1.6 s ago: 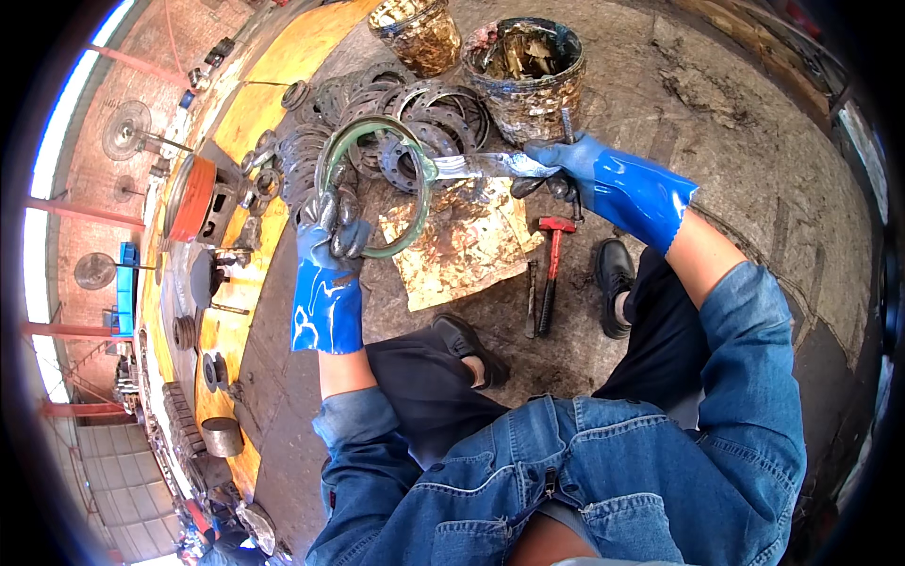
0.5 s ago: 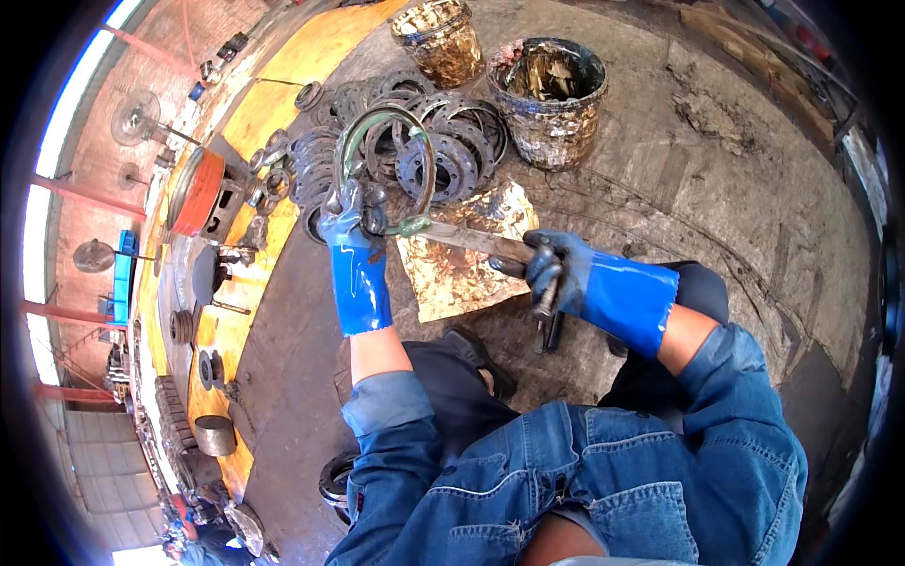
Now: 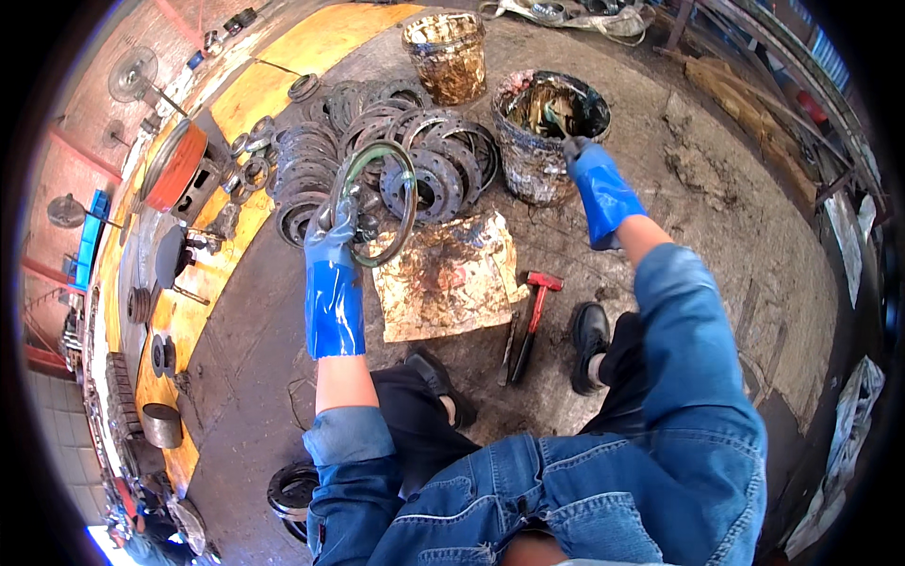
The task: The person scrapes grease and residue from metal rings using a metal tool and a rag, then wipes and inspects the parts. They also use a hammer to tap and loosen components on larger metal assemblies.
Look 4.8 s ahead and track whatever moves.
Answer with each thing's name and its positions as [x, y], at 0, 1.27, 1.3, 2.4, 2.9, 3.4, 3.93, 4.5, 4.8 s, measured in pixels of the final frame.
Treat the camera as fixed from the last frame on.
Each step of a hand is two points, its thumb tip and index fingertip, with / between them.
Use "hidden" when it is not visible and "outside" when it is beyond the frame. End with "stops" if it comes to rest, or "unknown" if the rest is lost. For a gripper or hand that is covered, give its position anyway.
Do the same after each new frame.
greasy metal ring: [375, 202] [363, 172] [361, 173] [417, 215] [433, 246] [433, 252] [445, 267] [402, 283] [388, 265]
flat metal scraper blade: [561, 130] [471, 254] [470, 255] [515, 216] [505, 222] [499, 244] [516, 249] [499, 204] [555, 130]
thin metal rod: hidden [519, 332] [518, 333] [574, 287] [597, 284] [599, 291] [595, 266] [600, 199] [591, 220]
left hand: [351, 209]/[349, 195] [310, 198]/[320, 184] [310, 198]/[320, 183] [344, 232]/[364, 223] [358, 232]/[380, 229] [367, 238]/[381, 238] [413, 252]/[422, 241] [395, 268]/[391, 267] [382, 251]/[382, 254]
right hand: [567, 144]/[571, 139] [522, 282]/[511, 287] [522, 281]/[509, 286] [569, 241]/[548, 240] [583, 252]/[557, 240] [576, 259]/[548, 256] [557, 244]/[542, 248] [561, 187]/[551, 185] [567, 149]/[573, 140]

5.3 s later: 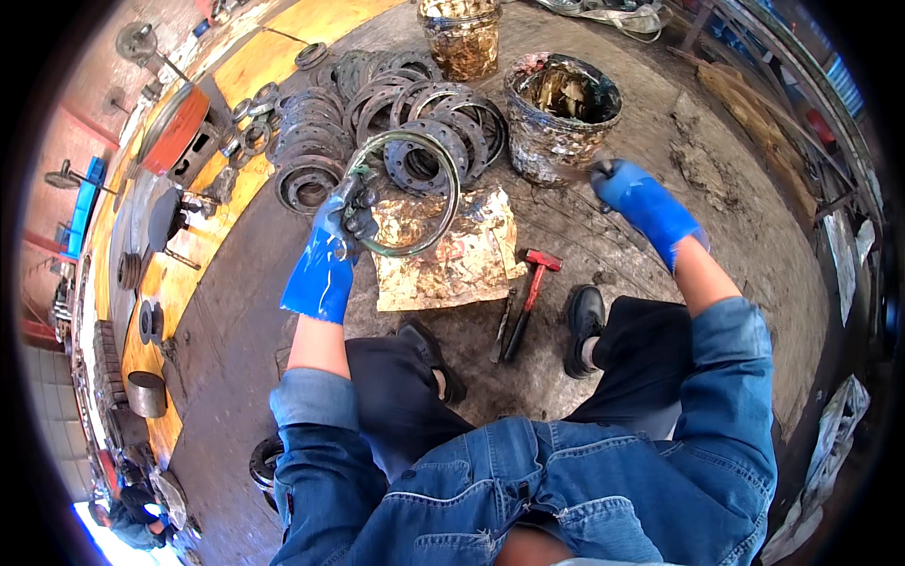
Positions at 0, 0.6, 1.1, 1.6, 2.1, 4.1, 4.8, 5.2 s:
greasy metal ring: [402, 194] [388, 164] [429, 178] [447, 209] [433, 206] [464, 161] [481, 223] [457, 189]
flat metal scraper blade: [577, 170] [519, 182] [529, 159] [502, 185] [525, 170] [511, 162] [509, 216] [552, 209]
thin metal rod: [591, 226] [575, 254] [598, 226] [596, 226] [602, 223] [577, 224] [568, 233] [591, 226]
left hand: [348, 184]/[363, 179] [321, 169]/[336, 166] [357, 171]/[375, 167] [399, 188]/[411, 189] [410, 194]/[418, 190] [412, 195]/[420, 189] [511, 172]/[497, 168] [454, 177]/[445, 167]
right hand: [598, 180]/[599, 167] [577, 196]/[579, 210] [590, 175]/[578, 181] [581, 187]/[560, 181] [576, 181]/[567, 183] [569, 174]/[554, 182] [543, 196]/[534, 212] [577, 213]/[574, 221]

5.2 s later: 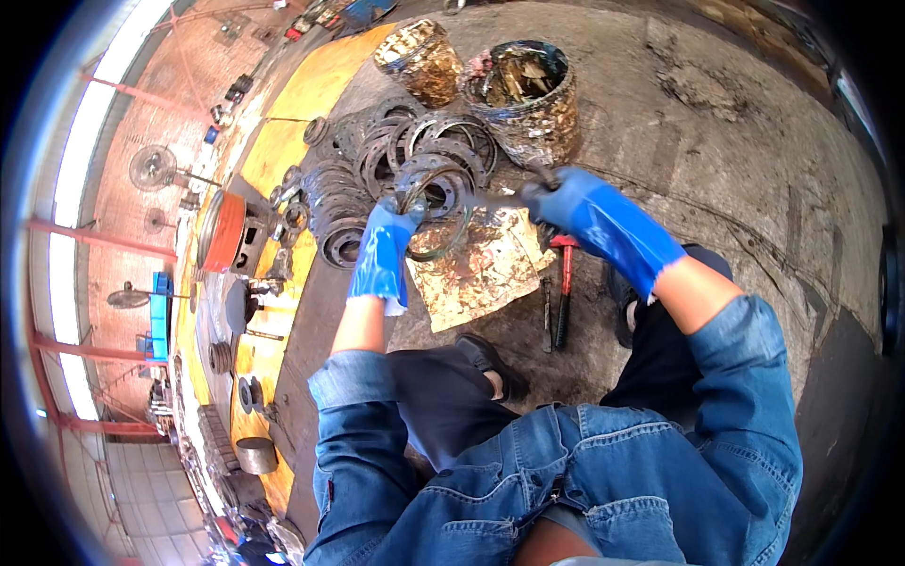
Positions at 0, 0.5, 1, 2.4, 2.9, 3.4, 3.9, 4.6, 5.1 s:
greasy metal ring: [434, 214] [440, 227] [406, 217] [389, 228] [375, 223] [363, 214] [351, 211] [374, 209] [391, 213]
flat metal scraper blade: [502, 200] [454, 190] [494, 196] [475, 182] [483, 193] [472, 213] [456, 237] [541, 99] [448, 177]
thin metal rod: [546, 198] [498, 205] [549, 209] [556, 166] [555, 178] [544, 213] [535, 265] [531, 210] [527, 168]
left hand: [425, 205]/[419, 199] [417, 217]/[417, 214] [364, 224]/[365, 209] [339, 243]/[349, 235] [326, 241]/[337, 249] [319, 241]/[329, 247] [308, 242]/[315, 230] [336, 226]/[349, 213] [358, 218]/[365, 203]
right hand: [524, 193]/[531, 201] [470, 210]/[465, 206] [519, 182]/[513, 188] [511, 167]/[518, 171] [513, 173]/[511, 183] [496, 191]/[496, 204] [503, 216]/[502, 229] [554, 119]/[559, 112] [493, 169]/[498, 174]

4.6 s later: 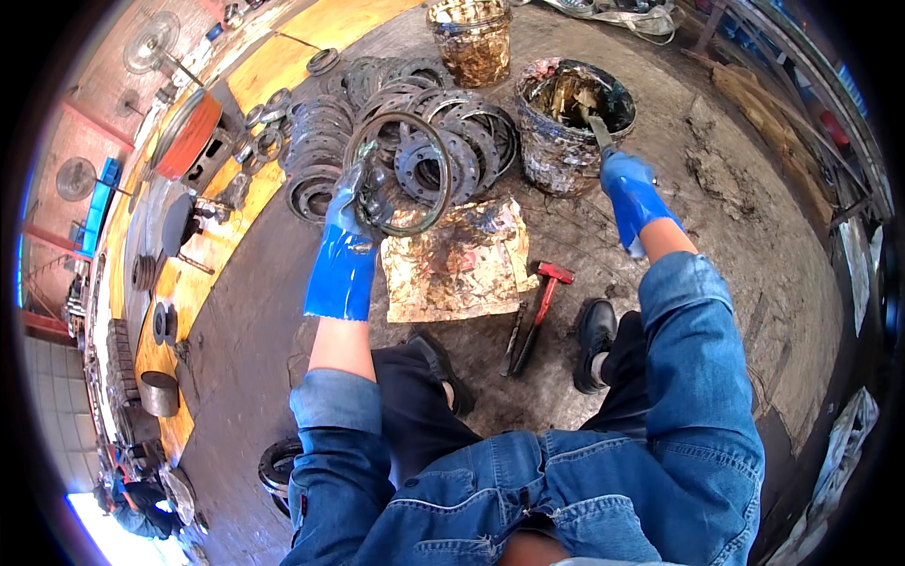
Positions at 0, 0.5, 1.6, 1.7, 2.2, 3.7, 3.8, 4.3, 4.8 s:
greasy metal ring: [397, 174] [417, 187] [395, 194] [394, 196] [414, 201] [519, 212] [516, 213] [455, 169] [430, 165]
flat metal scraper blade: [601, 133] [513, 178] [486, 225] [497, 208] [583, 136] [511, 198] [513, 195] [511, 230] [493, 238]
thin metal rod: [587, 252] [603, 210] [571, 263] [576, 257] hidden [571, 252] [572, 250] [591, 265] [576, 260]
left hand: [345, 177]/[365, 167] [377, 177]/[389, 163] [368, 188]/[374, 168] [367, 190]/[372, 170] [374, 192]/[383, 180] [493, 239]/[486, 217] [482, 227]/[477, 211] [412, 188]/[418, 183] [395, 185]/[399, 179]
right hand: [606, 158]/[610, 153] [571, 196]/[566, 199] [549, 221]/[533, 226] [552, 212]/[535, 218] [595, 174]/[594, 159] [565, 199]/[541, 212] [566, 196]/[547, 205] [566, 226]/[552, 231] [549, 235]/[533, 238]

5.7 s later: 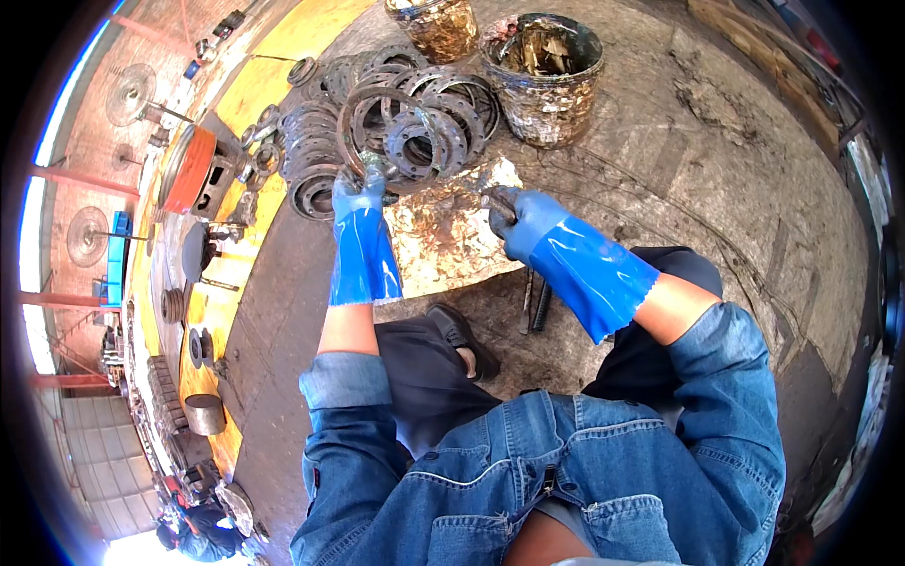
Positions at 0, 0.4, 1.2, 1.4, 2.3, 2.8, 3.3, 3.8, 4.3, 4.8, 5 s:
greasy metal ring: [392, 140] [402, 150] [425, 195] [430, 206] [448, 234] [424, 170] [423, 172] [425, 170] [413, 155] [374, 138] [366, 140]
flat metal scraper blade: [478, 184] [479, 165] [506, 170] [505, 170] [471, 183] [431, 190] [453, 149] [461, 120] [513, 117] [483, 182] [481, 180]
thin metal rod: [503, 209] [516, 208] [577, 223] [581, 227] [559, 245] [501, 274] [501, 202] [557, 155] [577, 156] [547, 199] [560, 188]
left hand: [378, 165]/[364, 158] [387, 173]/[378, 161] [369, 211]/[378, 188] [369, 217]/[381, 198] [387, 224]/[399, 217] [398, 186]/[400, 178] [396, 196]/[391, 184] [400, 202]/[398, 192] [380, 196]/[377, 180] [356, 175]/[351, 166] [354, 178]/[348, 167]
right hand: [496, 220]/[490, 202] [526, 209]/[510, 182] [576, 195]/[538, 175] [574, 197]/[540, 177] [555, 198]/[507, 184] [498, 239]/[470, 212] [499, 203]/[479, 156] [503, 148]/[496, 136] [550, 125]/[539, 129] [514, 178]/[509, 186] [516, 180]/[510, 187]

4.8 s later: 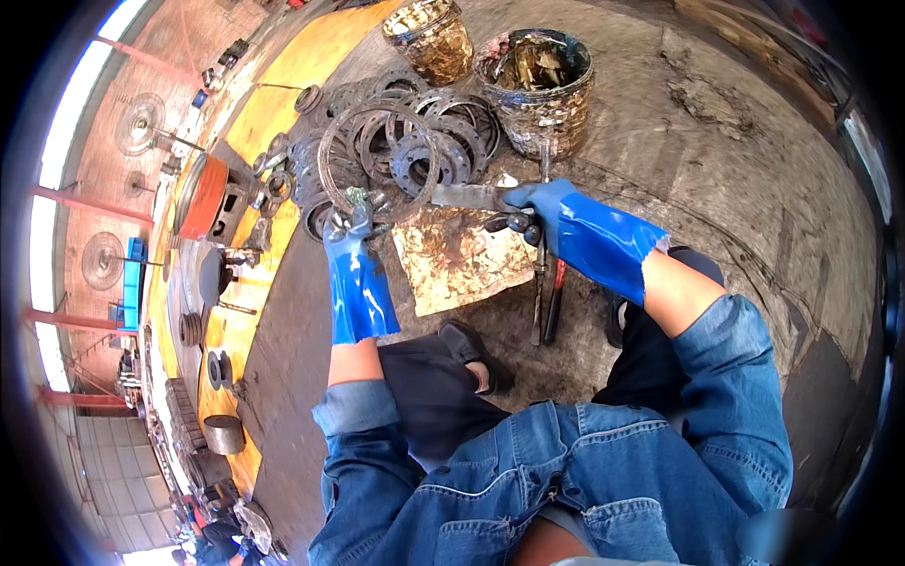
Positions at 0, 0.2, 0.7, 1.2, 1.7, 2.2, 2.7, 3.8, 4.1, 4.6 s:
greasy metal ring: [378, 163] [370, 165] [376, 174] [401, 189] [461, 219] [442, 202] [460, 194] hidden hidden hidden
flat metal scraper blade: [481, 198] [478, 197] [466, 189] [474, 160] [530, 96] [588, 100] [519, 184] [480, 46] [470, 139] [449, 179]
thin metal rod: [543, 209] [553, 198] [498, 226] [534, 221] [572, 142] [617, 137] [594, 224] [570, 103] [560, 188] [514, 229]
left hand: [362, 198]/[358, 190] [361, 201]/[355, 191] [362, 202]/[357, 195] [372, 220]/[368, 209] [444, 255]/[436, 236] [420, 230]/[415, 217] [445, 218]/[441, 207] [432, 189]/[433, 178] [411, 165]/[426, 147] [455, 206]/[433, 160]
right hand: [510, 192]/[506, 200] [510, 194]/[506, 201] [508, 230]/[499, 200] [548, 210]/[513, 174] [553, 99]/[553, 102] [622, 109]/[615, 114] [574, 185]/[577, 191] [536, 55]/[513, 57] [528, 146]/[508, 150] [498, 227]/[479, 194]

